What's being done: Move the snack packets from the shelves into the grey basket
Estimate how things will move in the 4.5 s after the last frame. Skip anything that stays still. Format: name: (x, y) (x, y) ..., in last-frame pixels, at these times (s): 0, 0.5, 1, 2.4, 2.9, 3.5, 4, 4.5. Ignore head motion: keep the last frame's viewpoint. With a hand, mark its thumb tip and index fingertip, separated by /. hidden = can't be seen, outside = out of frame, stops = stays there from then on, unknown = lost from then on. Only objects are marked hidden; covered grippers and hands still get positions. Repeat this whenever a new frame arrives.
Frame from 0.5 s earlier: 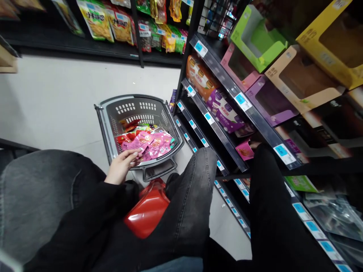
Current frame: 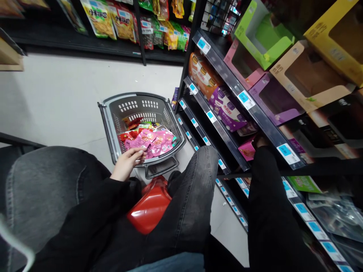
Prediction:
bunch of pink snack packets: hidden (259, 155) (158, 184) (147, 152) (141, 151) (141, 153) (92, 144) hidden
pink snack packet: hidden (263, 154) (165, 175) (152, 144) (165, 139) (147, 142) (155, 144) (145, 148)

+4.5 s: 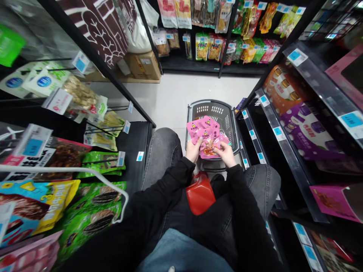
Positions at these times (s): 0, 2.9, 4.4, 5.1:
bunch of pink snack packets: hidden (191, 131) (201, 137) (201, 137)
pink snack packet: (214, 142) (230, 135) (218, 140) (218, 140)
right hand: (212, 148)/(214, 146) (230, 139)/(230, 140) (351, 189)/(345, 186) unknown

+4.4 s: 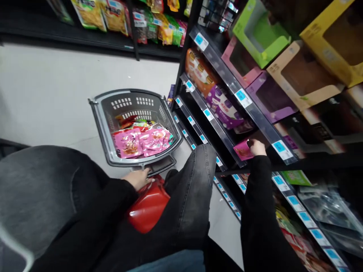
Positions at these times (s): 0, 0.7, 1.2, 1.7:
pink snack packet: hidden hidden (206, 159) (129, 147)

